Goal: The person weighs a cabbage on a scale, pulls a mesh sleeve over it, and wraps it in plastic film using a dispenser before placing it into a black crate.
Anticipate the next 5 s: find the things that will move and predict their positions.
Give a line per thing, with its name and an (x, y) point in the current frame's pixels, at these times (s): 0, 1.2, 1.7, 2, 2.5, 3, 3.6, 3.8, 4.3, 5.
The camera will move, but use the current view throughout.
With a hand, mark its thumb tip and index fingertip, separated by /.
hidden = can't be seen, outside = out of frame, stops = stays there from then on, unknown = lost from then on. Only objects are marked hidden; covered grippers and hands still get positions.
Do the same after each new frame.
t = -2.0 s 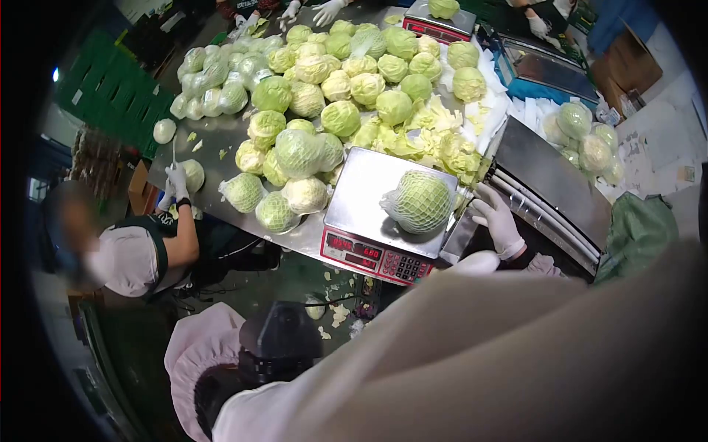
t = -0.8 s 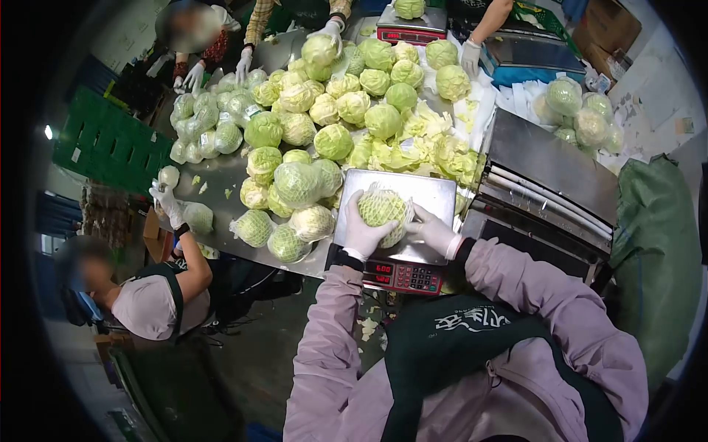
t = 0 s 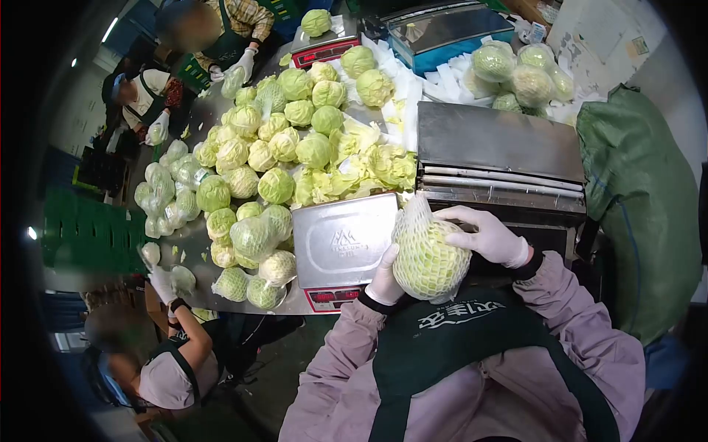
green cabbage: (431, 259) (416, 286) (426, 297) (454, 290) (505, 239) (539, 252) (579, 269) (593, 251) (559, 186) (522, 195)
white foam mesh sleeve: (428, 253) (417, 279) (438, 284) (467, 280) (441, 255) (368, 125) (549, 61) (572, 88) (561, 105) (561, 105)
left hand: (394, 245)/(418, 229) (367, 265)/(403, 248) (401, 269)/(420, 251) (457, 314)/(427, 251) (405, 266)/(404, 246) (383, 132)/(377, 119) (590, 89)/(562, 57) (607, 125)/(583, 85) (563, 212)/(551, 154) (501, 186)/(505, 173)
right hand: (450, 231)/(440, 218) (464, 294)/(462, 288) (466, 291)/(456, 270) (471, 286)/(448, 269) (532, 221)/(492, 221) (569, 234)/(528, 226) (600, 262)/(577, 246) (609, 242)/(591, 225) (576, 175)/(544, 190) (555, 179)/(541, 190)

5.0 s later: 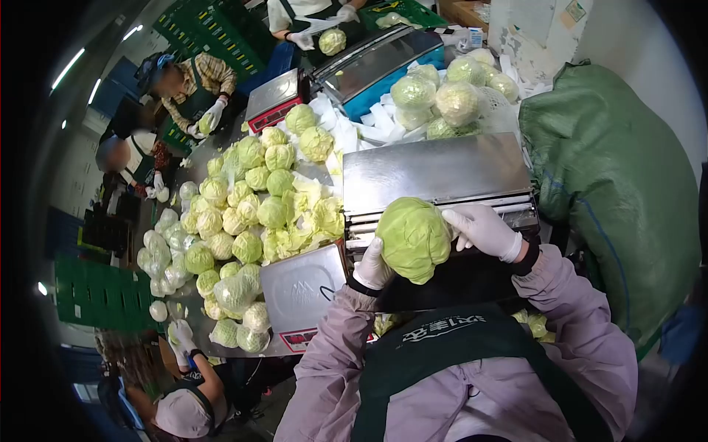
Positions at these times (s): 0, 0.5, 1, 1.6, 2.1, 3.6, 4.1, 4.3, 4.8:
green cabbage: (413, 239) (389, 272) (365, 294) (342, 298) (329, 301) (293, 295) (287, 301) (294, 304) (325, 307)
left hand: (377, 238)/(404, 216) (355, 276)/(383, 239) (341, 307)/(354, 255) (319, 309)/(333, 265) (307, 311)/(321, 269) (261, 309)/(288, 274) (269, 315)/(287, 276) (273, 310)/(302, 279) (315, 330)/(312, 279)
right hand: (446, 215)/(443, 226) (422, 265)/(422, 253) (399, 293)/(397, 278) (373, 296)/(373, 287) (356, 295)/(354, 286) (317, 328)/(304, 313) (304, 315)/(307, 312) (303, 318)/(307, 316) (349, 313)/(353, 312)

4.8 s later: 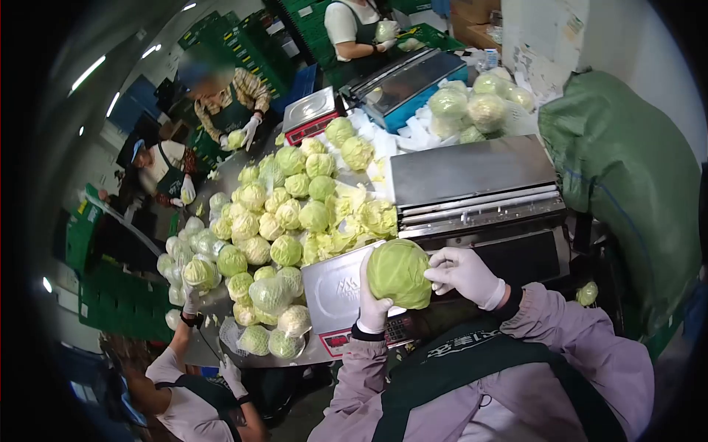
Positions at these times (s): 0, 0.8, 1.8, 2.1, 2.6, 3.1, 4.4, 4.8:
green cabbage: (399, 273) (503, 227) (449, 245) (457, 225) (517, 216) (526, 190) (480, 167) (480, 167)
left hand: (391, 296)/(380, 255) (477, 234)/(479, 213) (420, 250)/(453, 233) (435, 233)/(445, 216) (509, 257)/(487, 216) (503, 254)/(501, 241) (464, 189)/(451, 161) (444, 219)/(453, 213)
right hand: (428, 272)/(430, 274) (544, 232)/(547, 227) (523, 284)/(517, 284) (512, 244)/(502, 216) (553, 204)/(521, 195) (559, 181)/(527, 174) (505, 175)/(500, 161) (531, 199)/(527, 199)

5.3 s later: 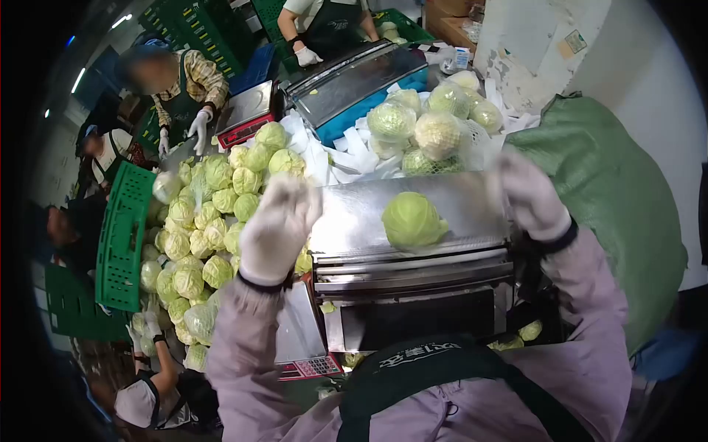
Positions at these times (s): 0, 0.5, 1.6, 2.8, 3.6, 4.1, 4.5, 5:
green cabbage: (413, 221) (416, 221) (423, 340) (473, 406) (535, 384) (507, 387) (504, 387) hidden
clear plastic film: (407, 204) (414, 220) (427, 340) (474, 403) (534, 384) (507, 387) (504, 387) hidden
left hand: (311, 221)/(314, 196) (397, 239)/(397, 225) (372, 355)/(380, 357) (479, 383)/(485, 377) (495, 355)/(482, 354) (473, 360)/(463, 358) (462, 363)/(462, 358) (266, 354)/(268, 346)
right hand: (496, 191)/(483, 179) (431, 241)/(421, 204) (475, 367)/(469, 359) (477, 378)/(477, 358) (544, 394)/(537, 384) (517, 391)/(501, 390) (516, 385)/(509, 395) (510, 310)/(518, 299)

